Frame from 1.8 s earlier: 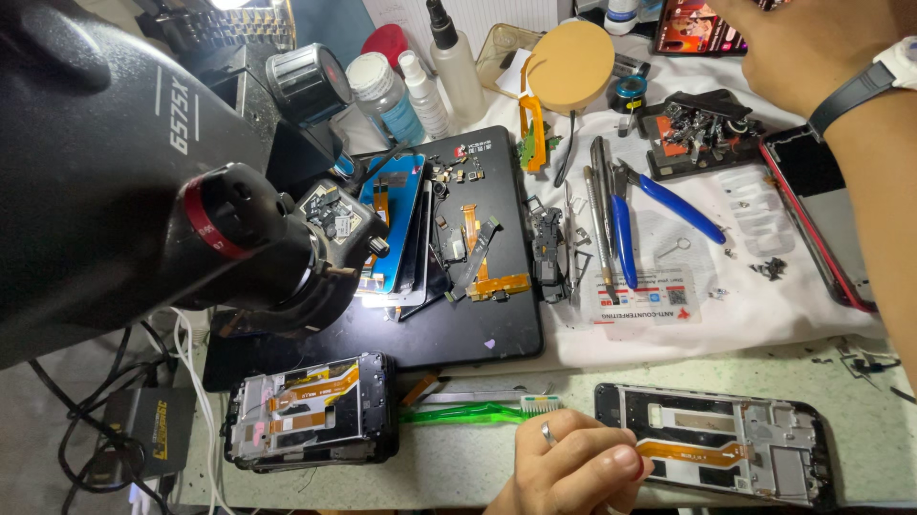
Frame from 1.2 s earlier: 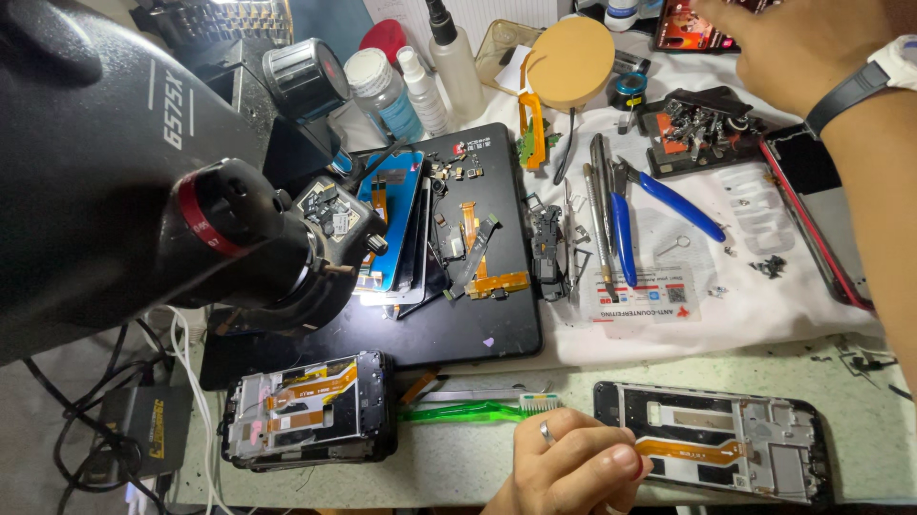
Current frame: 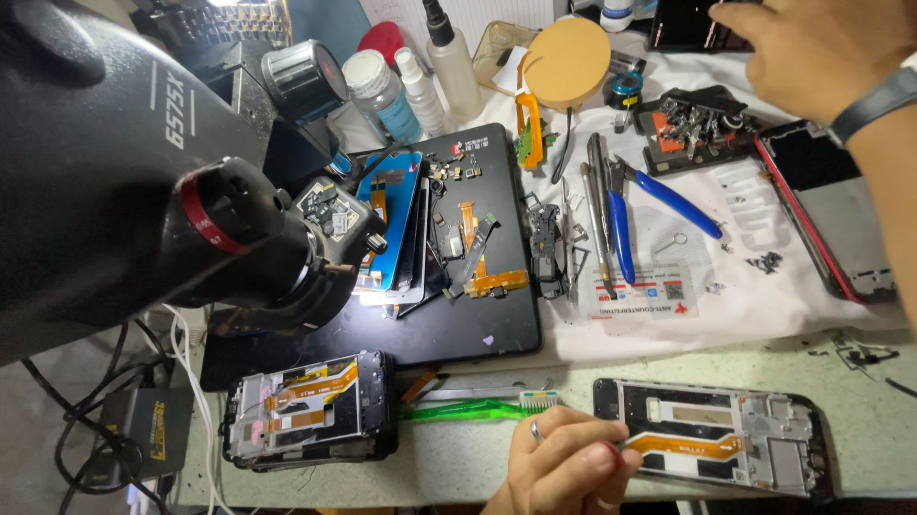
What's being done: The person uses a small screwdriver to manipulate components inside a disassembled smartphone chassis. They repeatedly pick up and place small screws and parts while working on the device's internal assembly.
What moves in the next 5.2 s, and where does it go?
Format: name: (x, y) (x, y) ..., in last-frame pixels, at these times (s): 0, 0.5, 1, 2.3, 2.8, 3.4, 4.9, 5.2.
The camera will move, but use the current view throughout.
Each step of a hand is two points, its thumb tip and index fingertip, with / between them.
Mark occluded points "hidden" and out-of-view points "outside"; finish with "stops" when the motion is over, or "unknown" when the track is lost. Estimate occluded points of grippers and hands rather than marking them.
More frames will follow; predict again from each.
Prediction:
small screwdriver with red cap: (610, 455) (600, 428) (607, 423) (607, 426) (534, 423) (548, 430) (562, 431) (560, 434)
left hand: (638, 446)/(604, 451) (618, 426)/(587, 424) (628, 423)/(597, 422) (627, 425)/(597, 421) (566, 431)/(489, 428) (566, 438)/(494, 439) (592, 437)/(518, 452) (589, 440)/(516, 451)
right hand: (761, 43)/(724, 16) (760, 237)/(763, 225) (731, 289)/(729, 278) (743, 271)/(746, 259) (695, 371)/(675, 388) (649, 386)/(633, 401) (644, 390)/(632, 402) (643, 400)/(626, 406)

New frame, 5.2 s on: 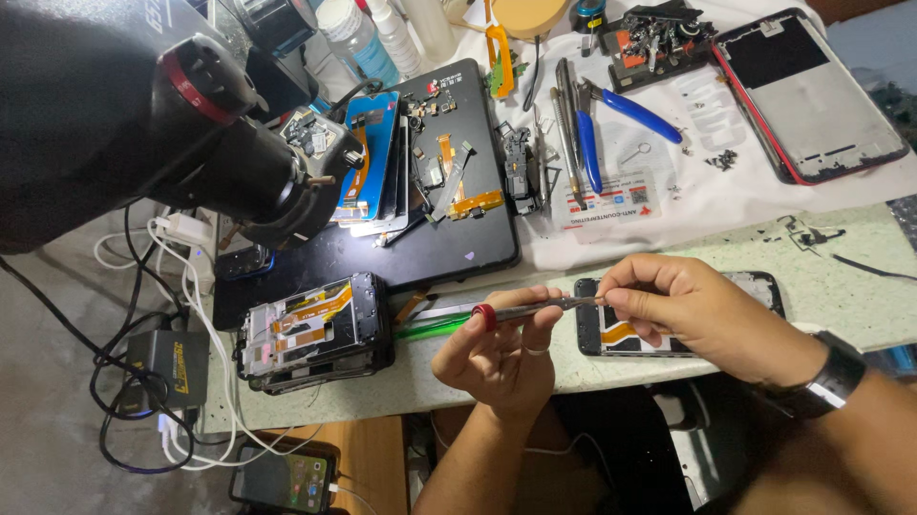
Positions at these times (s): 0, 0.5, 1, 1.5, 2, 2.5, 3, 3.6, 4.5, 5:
small screwdriver with red cap: (526, 309) (527, 309) (510, 305) (508, 309) (532, 359) (540, 363) (541, 361) (547, 365) stops
left hand: (556, 318)/(484, 320) (554, 317)/(485, 320) (535, 312)/(466, 315) (534, 315)/(465, 318) (555, 360)/(501, 367) (560, 362)/(512, 374) (562, 360)/(516, 373) (562, 369)/(520, 382) (566, 370)/(525, 387) (569, 374)/(529, 385)
right hand: (615, 297)/(602, 308) (606, 301)/(605, 303) (606, 330)/(608, 307) (624, 345)/(591, 320) (614, 339)/(593, 317) (619, 337)/(600, 324) (618, 338)/(601, 318) (614, 324)/(598, 314) stops

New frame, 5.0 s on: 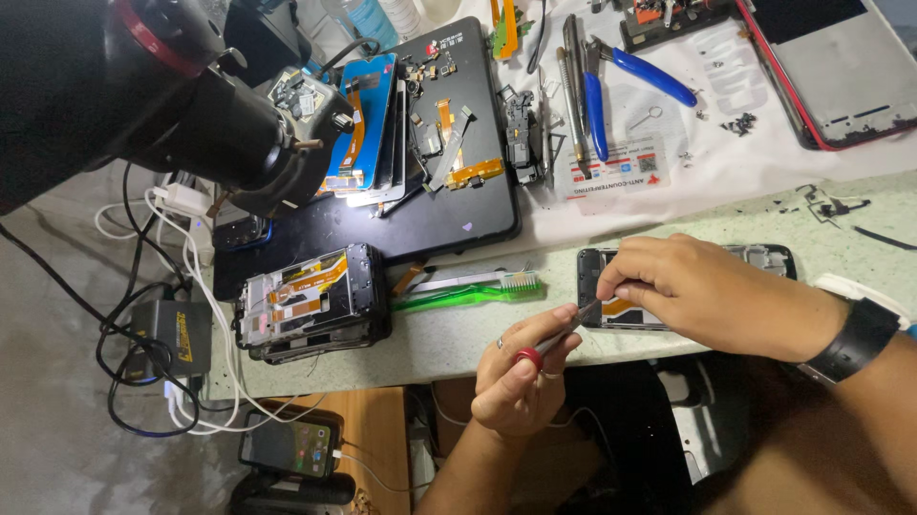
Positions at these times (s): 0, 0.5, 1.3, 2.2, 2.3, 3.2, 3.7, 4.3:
small screwdriver with red cap: (553, 339) (553, 337) (566, 297) (571, 303) (571, 303) (622, 265) (600, 262) (604, 262)
left hand: (571, 348)/(529, 358) (571, 341)/(530, 355) (581, 300)/(551, 294) (583, 301)/(557, 301) (585, 302)/(561, 300) (613, 281)/(613, 253) (613, 284)/(594, 257) (620, 277)/(599, 252)

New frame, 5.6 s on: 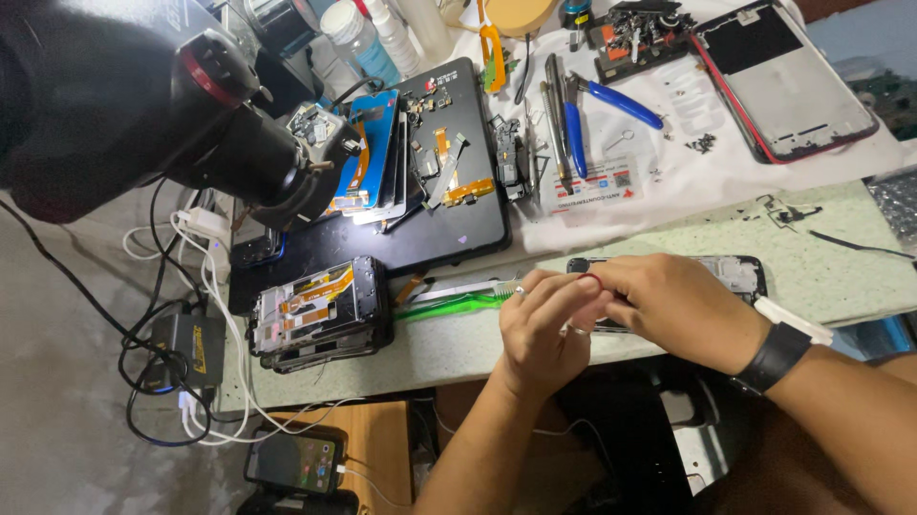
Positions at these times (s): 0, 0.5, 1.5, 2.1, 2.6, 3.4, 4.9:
small screwdriver with red cap: (590, 285) (594, 287) (559, 292) (563, 314) (566, 330) hidden hidden
left hand: (595, 294)/(586, 279) (589, 287)/(560, 272) (575, 294)/(541, 289) (589, 322)/(580, 314) (600, 314)/(579, 310) unknown
right hand: (601, 310)/(601, 291) (601, 312)/(597, 287) (652, 207)/(646, 198) outside outside outside outside

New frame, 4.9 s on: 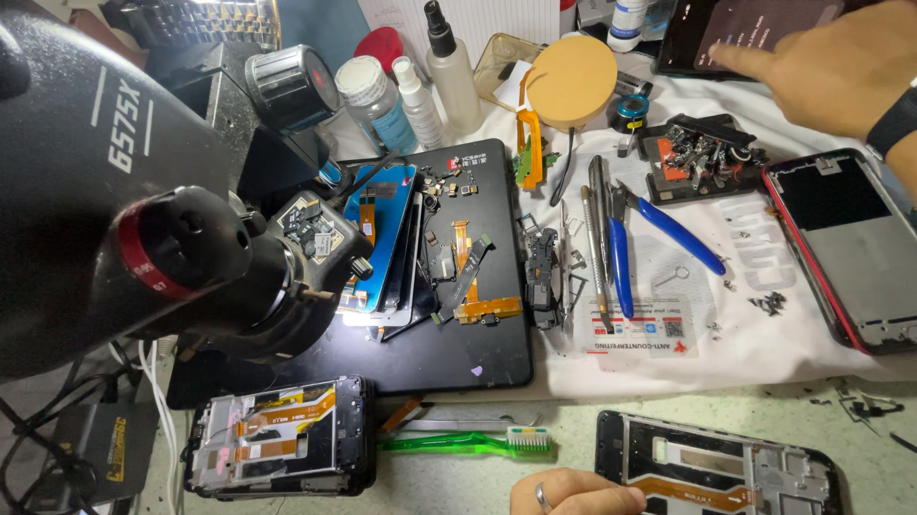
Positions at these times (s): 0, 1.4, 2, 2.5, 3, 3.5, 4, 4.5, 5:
small screwdriver with red cap: hidden hidden hidden outside outside outside (568, 469) (581, 500) (592, 497)
right hand: (799, 65)/(728, 47) (803, 73)/(736, 51) (848, 68)/(817, 19) (837, 85)/(791, 39) (807, 78)/(748, 48) (818, 69)/(765, 26) outside/(645, 461) (700, 453)/(690, 391) (725, 328)/(722, 328)

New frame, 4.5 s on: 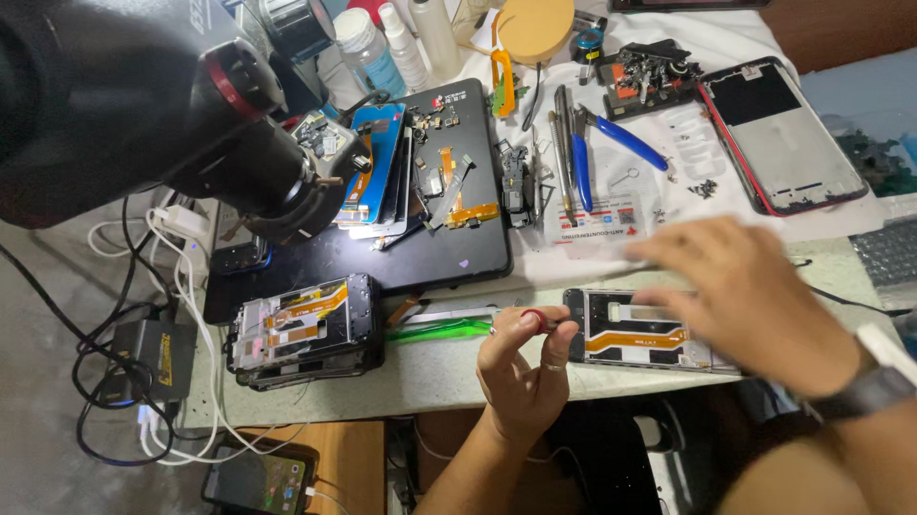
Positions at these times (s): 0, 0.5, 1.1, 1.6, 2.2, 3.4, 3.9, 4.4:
small screwdriver with red cap: (542, 322) (550, 318) (558, 318) (561, 316) (564, 314) (565, 317) (555, 319) (541, 328)
left hand: (572, 325)/(530, 317) (578, 321)/(540, 312) (584, 323)/(551, 310) (586, 319)/(555, 309) (588, 318)/(556, 309) (588, 322)/(557, 311) (581, 324)/(533, 323) (565, 332)/(510, 333)
right hand: (645, 304)/(636, 257) (668, 212)/(667, 215) (665, 205)/(673, 205) (674, 201)/(680, 204) (690, 205)/(686, 205) (682, 210)/(689, 209) (686, 212)/(693, 210) (661, 248)/(665, 229)

